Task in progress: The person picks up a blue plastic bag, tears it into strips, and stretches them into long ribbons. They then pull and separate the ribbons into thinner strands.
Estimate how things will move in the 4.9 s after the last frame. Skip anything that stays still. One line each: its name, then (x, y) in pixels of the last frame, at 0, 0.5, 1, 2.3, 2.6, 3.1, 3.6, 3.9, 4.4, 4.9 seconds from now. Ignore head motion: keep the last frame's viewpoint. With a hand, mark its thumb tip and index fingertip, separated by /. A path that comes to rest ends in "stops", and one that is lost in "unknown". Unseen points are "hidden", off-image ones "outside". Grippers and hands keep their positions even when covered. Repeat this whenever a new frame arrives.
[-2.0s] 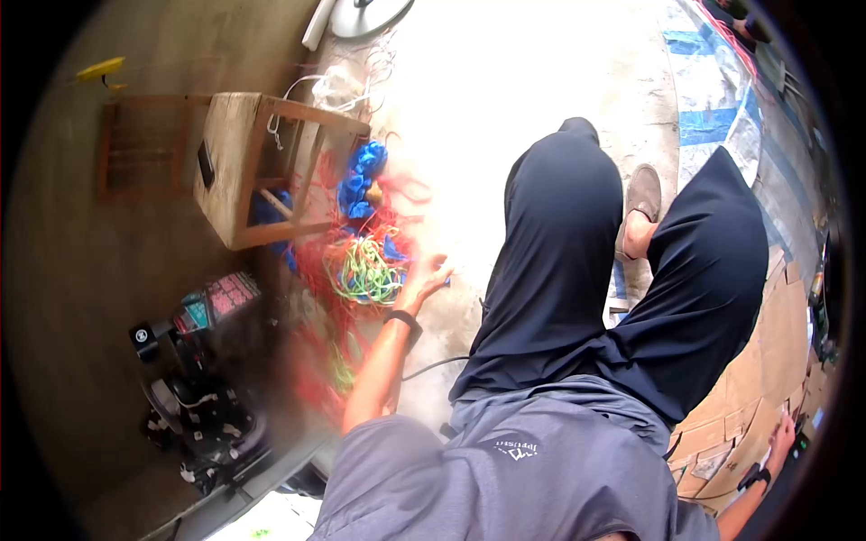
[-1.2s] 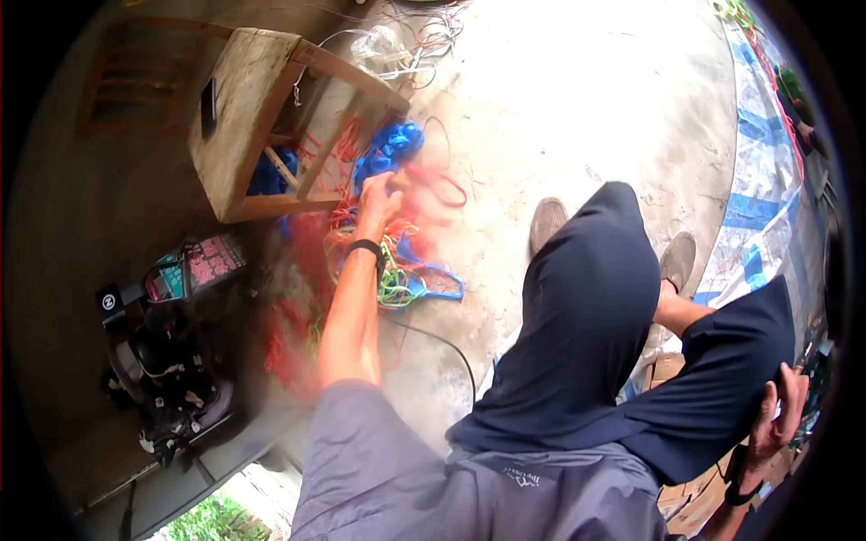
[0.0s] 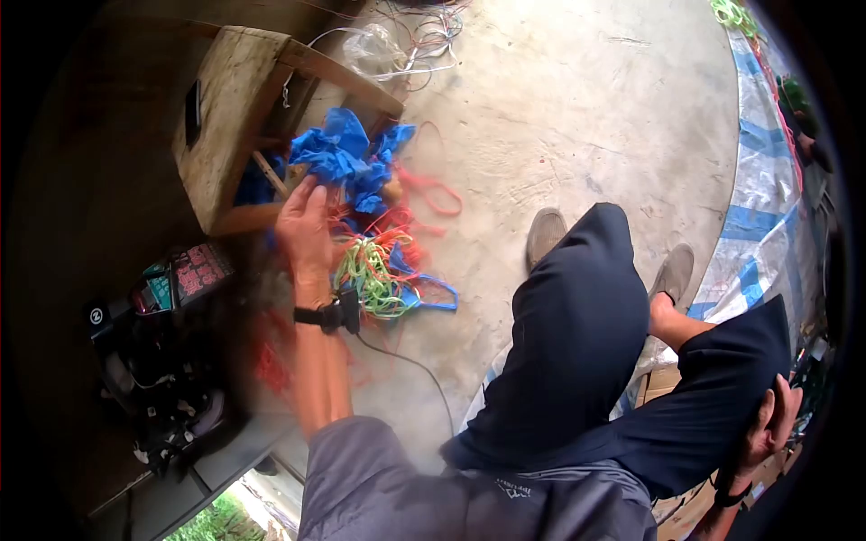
blue plastic strip: (333, 151) (570, 150) (728, 306) (820, 362) (813, 324) (811, 292) (809, 333) (795, 342) (792, 300) (809, 362)
left hand: (319, 185)/(316, 169) (514, 254)/(531, 191) (701, 389)/(737, 365) unknown
right hand: (773, 393)/(781, 377) (770, 421)/(792, 405) (739, 451)/(750, 460) (650, 473)/(671, 451) (642, 419)/(647, 413) (563, 503)/(562, 493) unknown

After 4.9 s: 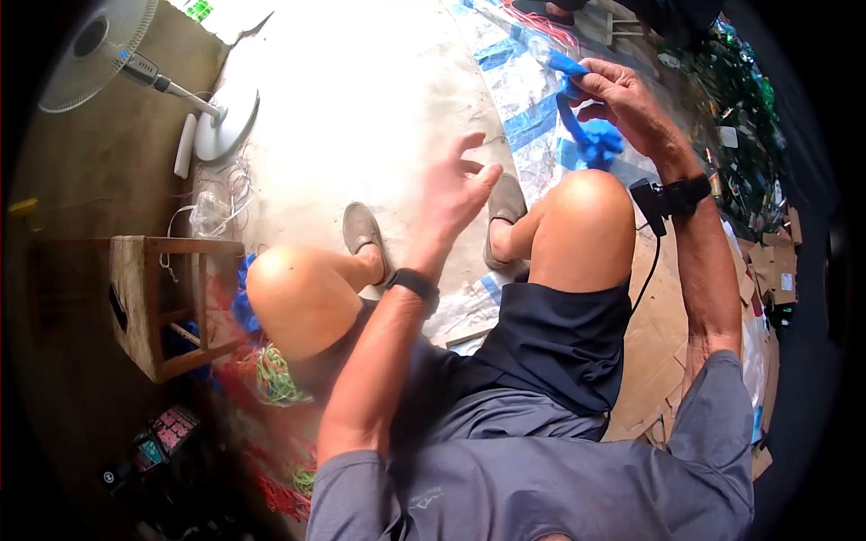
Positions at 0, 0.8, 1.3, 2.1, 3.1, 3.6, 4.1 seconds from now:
blue plastic strip: (585, 128) (517, 113) (502, 133) (495, 153) (463, 147) (419, 129) (449, 89)
left hand: (497, 159)/(482, 132) (534, 160)/(479, 136) (480, 169)/(489, 164) (360, 188)/(367, 176) (279, 155)/(282, 144) (290, 80)/(304, 63) (327, 34)/(352, 21)
right hand: (580, 71)/(565, 72) (555, 73)/(534, 81) (579, 63)/(558, 67) (733, 150)/(725, 147) (762, 189)/(758, 186) (650, 130)/(648, 116) (502, 104)/(501, 112)

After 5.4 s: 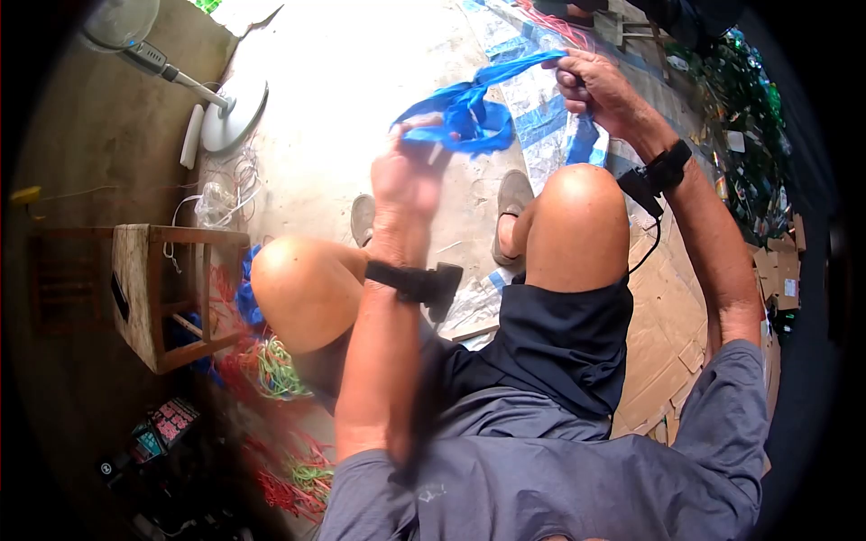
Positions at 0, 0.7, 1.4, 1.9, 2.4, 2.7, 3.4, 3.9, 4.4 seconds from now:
blue plastic strip: (471, 108) (475, 99) (496, 103) (454, 130) (449, 135) (456, 154) (399, 158) (485, 182) (501, 108)
left hand: (402, 122)/(416, 117) (308, 125)/(308, 135) (314, 114)/(321, 121) (232, 136)/(243, 133) (165, 152)/(174, 145) (135, 180)/(145, 174) (140, 200)/(144, 195) (226, 81)/(233, 81) (465, 54)/(469, 53)
right hand: (560, 58)/(551, 63) (630, 102)/(626, 105) (648, 119)/(648, 123) (671, 162)/(669, 165) (703, 183)/(700, 186) (722, 189)/(718, 192) (721, 170)/(718, 175) (672, 71)/(668, 66) (483, 35)/(484, 47)

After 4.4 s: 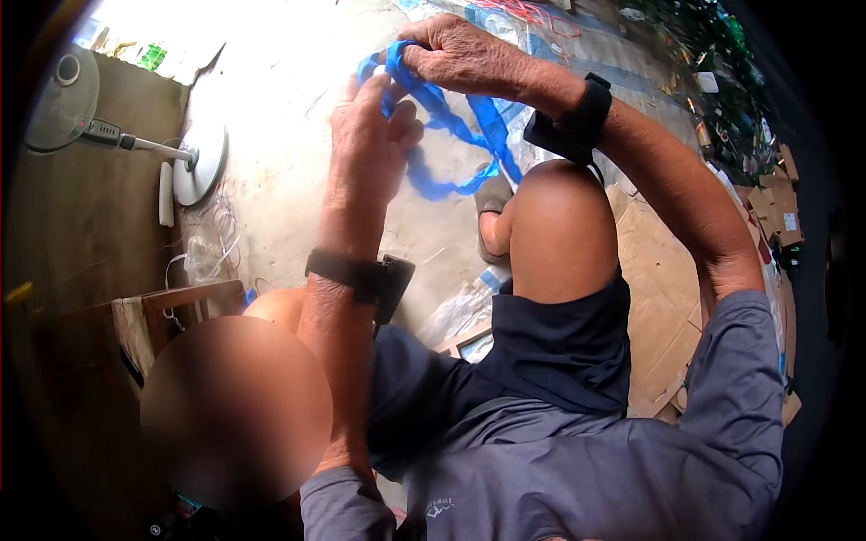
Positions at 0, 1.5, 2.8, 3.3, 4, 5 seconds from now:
blue plastic strip: (440, 122) (362, 162) (384, 161) (388, 103) (385, 129) (395, 175)
left hand: (385, 74)/(390, 70) (238, 143)/(246, 134) (371, 121)/(379, 146) (326, 153)/(316, 160) (211, 237)/(210, 238) (250, 241)/(258, 240)
right hand: (401, 46)/(408, 57) (550, 94)/(551, 92) (387, 147)/(394, 140) (511, 57)/(525, 70) (658, 80)/(665, 97) (600, 97)/(602, 106)

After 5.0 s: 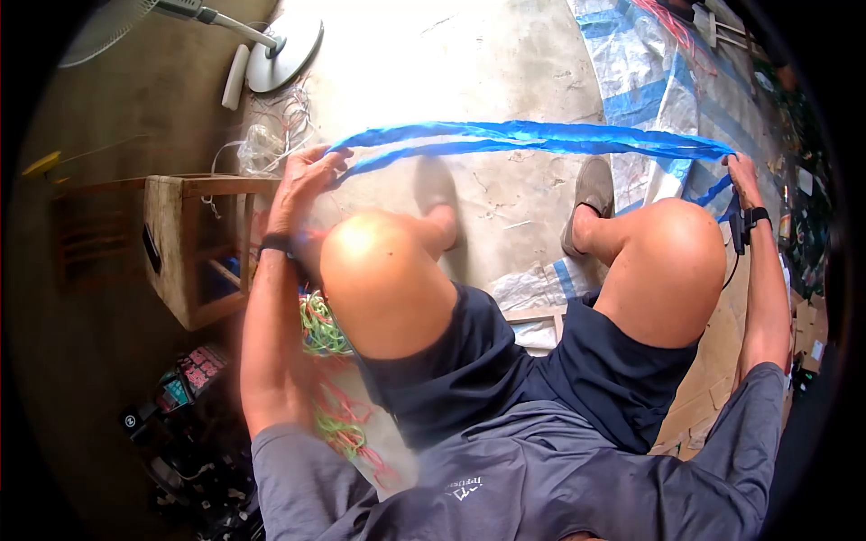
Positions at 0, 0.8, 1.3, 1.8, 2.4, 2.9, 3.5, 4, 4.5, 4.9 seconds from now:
blue plastic strip: (528, 135) (508, 127) (478, 131) (459, 118) (489, 119) (451, 133) (462, 131) (459, 134) (438, 156) (424, 159)
left hand: (341, 148)/(349, 149) (434, 130)/(440, 141) (441, 120)/(451, 137) (426, 149)/(434, 157) (422, 164)/(429, 171) (419, 162)/(424, 166) (422, 167)/(422, 170) (422, 166)/(424, 169) (421, 168)/(420, 169) (407, 176)/(401, 175)
right hand: (728, 153)/(725, 160) (583, 135)/(576, 118) (530, 121)/(529, 120) (525, 30)/(526, 30) (634, 106)/(641, 91) (607, 33)/(610, 29) (586, 88)/(585, 82) (631, 178)/(631, 175) (643, 187)/(640, 180) (646, 172)/(643, 161)

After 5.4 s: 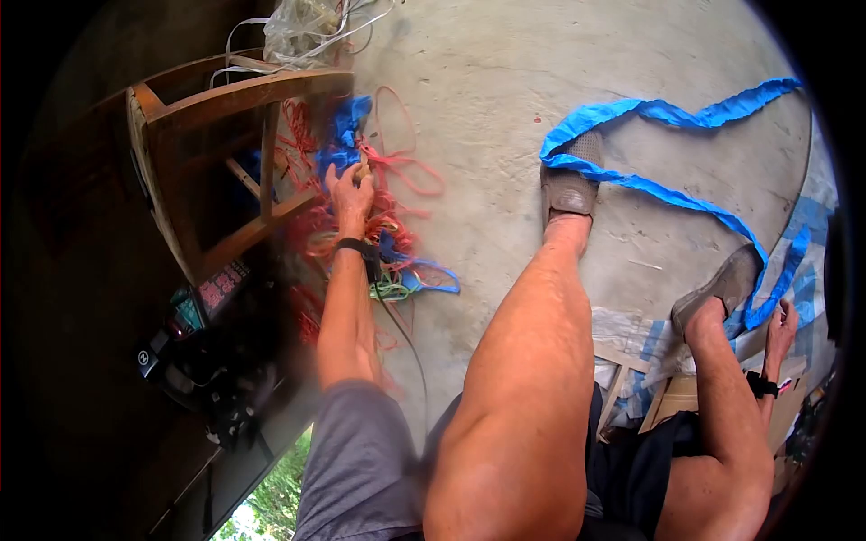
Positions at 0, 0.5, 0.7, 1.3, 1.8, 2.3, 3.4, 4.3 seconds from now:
blue plastic strip: (340, 156) (340, 159) (324, 175) (224, 346) (192, 508) outside outside outside
left hand: (369, 171)/(358, 159) (338, 172)/(325, 161) (301, 195)/(294, 183) (177, 382)/(166, 366) (178, 523)/(156, 515) outside outside (425, 488)/(426, 482)
right hand: (779, 308)/(783, 299) (760, 332)/(763, 324) (745, 344)/(748, 337) (774, 370)/(776, 357) unknown

